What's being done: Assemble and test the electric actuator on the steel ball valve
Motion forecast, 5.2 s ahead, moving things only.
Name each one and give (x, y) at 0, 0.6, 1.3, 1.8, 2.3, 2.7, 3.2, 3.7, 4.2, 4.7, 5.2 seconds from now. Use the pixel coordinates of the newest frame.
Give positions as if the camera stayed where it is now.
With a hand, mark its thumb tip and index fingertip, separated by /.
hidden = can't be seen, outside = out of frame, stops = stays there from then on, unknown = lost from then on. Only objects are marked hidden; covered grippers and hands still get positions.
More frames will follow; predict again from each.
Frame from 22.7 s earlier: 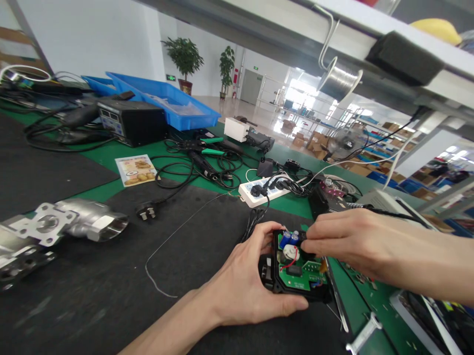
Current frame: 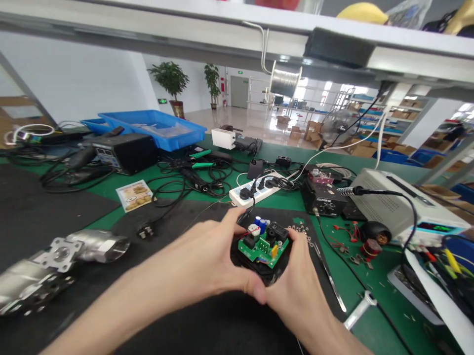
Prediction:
black actuator with green circuit board on steel valve: (262, 248) (247, 269) (251, 267) (249, 268) stops
left hand: (263, 296)/(257, 214) (242, 315)/(240, 234) (251, 303)/(242, 242) (249, 308)/(240, 241) (251, 307)/(243, 244) stops
right hand: (253, 271)/(285, 229) (295, 196)/(293, 195) (274, 182)/(277, 179) (276, 174)/(279, 174) (264, 252)/(256, 247) (260, 264)/(251, 263) (259, 263)/(250, 263) (259, 262)/(251, 262) (259, 263)/(250, 260) (257, 263)/(251, 263) (256, 264)/(252, 266)

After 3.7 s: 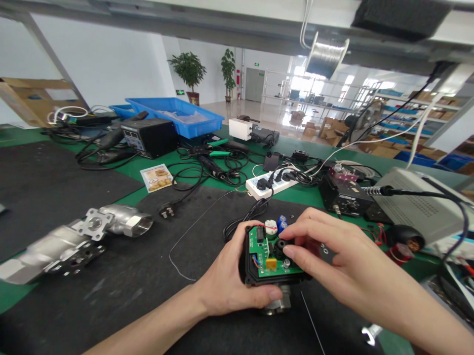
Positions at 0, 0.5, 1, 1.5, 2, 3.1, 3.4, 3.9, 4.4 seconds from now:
black actuator with green circuit board on steel valve: (274, 257) (275, 257) (275, 258) (274, 258) (273, 259) (277, 252) (295, 250) (324, 265) (328, 274)
left hand: (278, 296)/(267, 229) (278, 297)/(267, 230) (278, 297)/(268, 229) (278, 298)/(267, 231) (276, 295)/(266, 231) (286, 269)/(267, 223) (306, 261)/(284, 219) (352, 283)/(317, 235) (355, 297)/(323, 237)
right hand: (291, 250)/(282, 249) (290, 251)/(281, 247) (288, 251)/(281, 249) (286, 252)/(282, 253) (287, 254)/(275, 250) outside outside outside unknown

